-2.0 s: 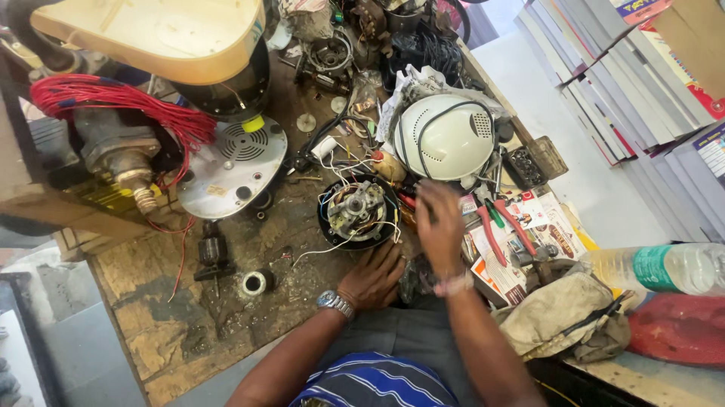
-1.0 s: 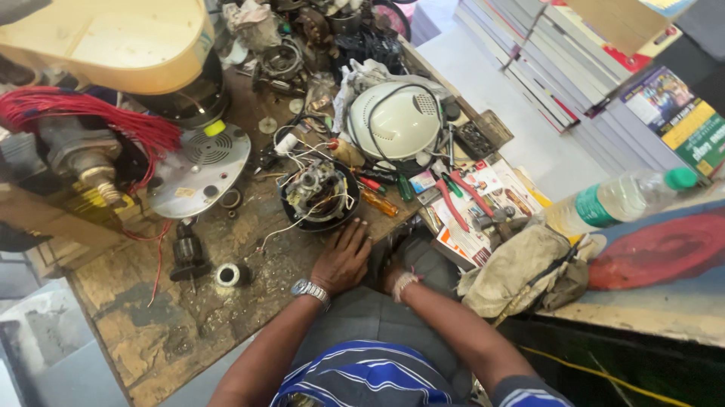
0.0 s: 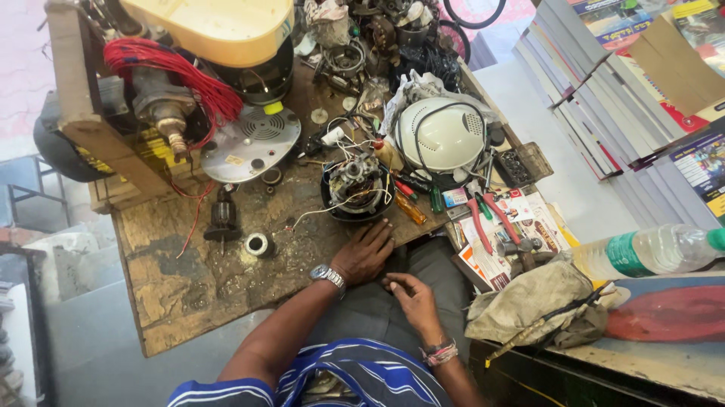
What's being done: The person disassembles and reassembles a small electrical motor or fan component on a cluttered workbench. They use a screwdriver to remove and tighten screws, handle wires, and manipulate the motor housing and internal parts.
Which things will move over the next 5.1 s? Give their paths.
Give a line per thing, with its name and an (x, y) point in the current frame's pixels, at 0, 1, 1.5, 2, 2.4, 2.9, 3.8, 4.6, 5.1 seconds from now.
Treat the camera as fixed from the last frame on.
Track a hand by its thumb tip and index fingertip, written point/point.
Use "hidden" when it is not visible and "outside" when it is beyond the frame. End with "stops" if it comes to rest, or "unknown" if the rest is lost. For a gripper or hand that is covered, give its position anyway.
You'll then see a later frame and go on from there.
rusty brown motor stator: (382, 37) (382, 37) (382, 37) (382, 37) (382, 37) (382, 37) (384, 34) (370, 35) (374, 72)
left hand: (381, 261)/(390, 239) (379, 256)/(387, 237) (379, 257)/(386, 237) (384, 274)/(391, 258) (462, 161)/(467, 142) (365, 86)/(372, 67) (394, 60)/(369, 19) (382, 52)/(364, 30) (350, 18)/(346, 12)
right hand: (392, 284)/(388, 275) (403, 301)/(398, 291) (402, 301)/(396, 292) (442, 247)/(439, 237) (408, 139)/(378, 136) (429, 159)/(420, 157) (428, 192)/(423, 189) (432, 202)/(426, 199) (433, 210)/(427, 207)

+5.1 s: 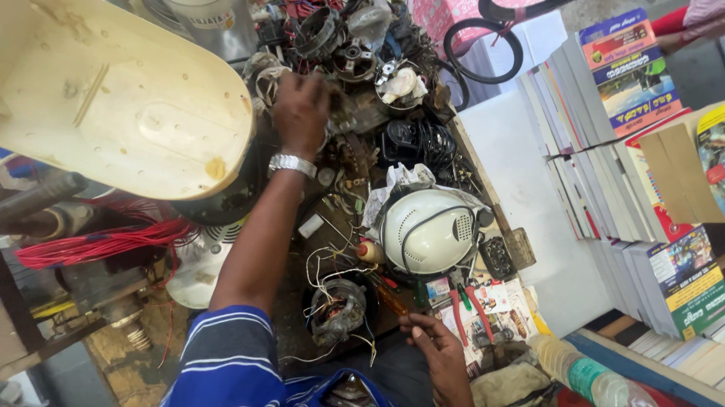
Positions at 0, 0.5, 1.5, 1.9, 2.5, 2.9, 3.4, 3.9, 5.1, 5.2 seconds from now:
grey plastic box lid: (362, 113) (362, 113) (362, 113) (362, 113) (384, 99) (372, 65) (371, 66) (369, 61) stops
steel cup stuffed with white cloth: (400, 86) (402, 89) (331, 163) (316, 189) stops
left hand: (324, 85)/(319, 78) (413, 123)/(376, 79) (335, 194)/(317, 136) (323, 217)/(304, 157) (361, 134)/(358, 108) (351, 80)/(333, 80) (345, 83)/(335, 83) stops
right hand: (415, 330)/(409, 317) (407, 334)/(402, 321) (410, 332)/(404, 317) (406, 333)/(401, 320) (395, 326)/(391, 314) (399, 274)/(395, 264) (369, 123)/(366, 120) (358, 126)/(358, 117) (387, 101)/(384, 96) (384, 101)/(380, 94)

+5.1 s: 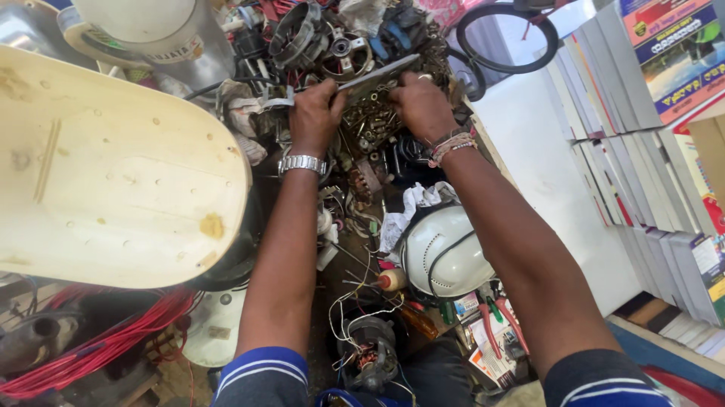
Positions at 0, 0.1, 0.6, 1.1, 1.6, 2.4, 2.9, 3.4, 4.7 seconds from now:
right hand: (394, 106)/(391, 100) (391, 107)/(386, 99) (389, 114)/(386, 105) (368, 122)/(365, 121) (384, 117)/(375, 113) (378, 117)/(372, 117) (385, 121)/(375, 118) (393, 102)/(383, 98) (392, 109)/(380, 111)

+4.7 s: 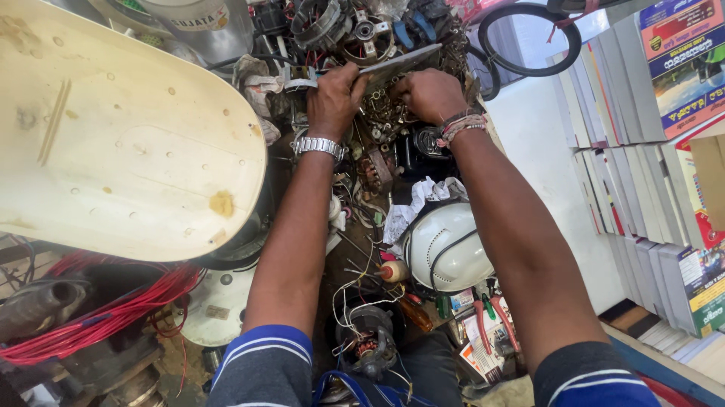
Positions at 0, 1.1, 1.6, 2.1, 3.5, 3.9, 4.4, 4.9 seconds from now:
right hand: (405, 99)/(393, 100) (401, 105)/(389, 100) (414, 100)/(400, 104) (403, 103)/(392, 101) (408, 103)/(395, 104) (408, 115)/(389, 113) (392, 106)/(383, 103) (398, 106)/(387, 101)

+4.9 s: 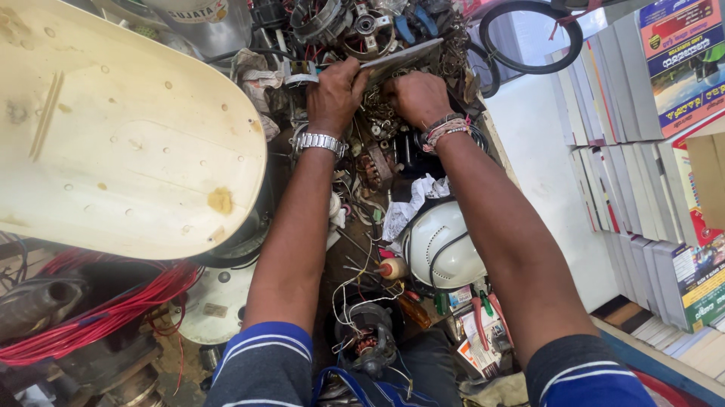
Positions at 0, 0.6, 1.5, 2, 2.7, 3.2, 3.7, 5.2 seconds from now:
right hand: (396, 100)/(386, 94) (395, 96)/(392, 98) (388, 98)/(392, 100) (389, 99)/(383, 93) (388, 95)/(392, 98) (387, 108)/(386, 96) (400, 96)/(403, 92) (396, 93)/(399, 99)

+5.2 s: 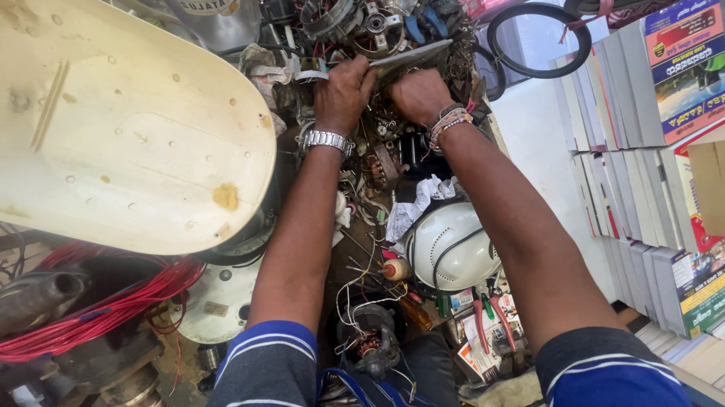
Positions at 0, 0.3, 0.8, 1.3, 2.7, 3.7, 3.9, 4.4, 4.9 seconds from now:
right hand: (402, 93)/(404, 100) (400, 95)/(407, 101) (396, 97)/(401, 99) (393, 101)/(395, 97) (394, 96)/(399, 99) (374, 108)/(380, 113) (375, 102)/(383, 105) (382, 107)/(391, 114) (383, 102)/(392, 107)

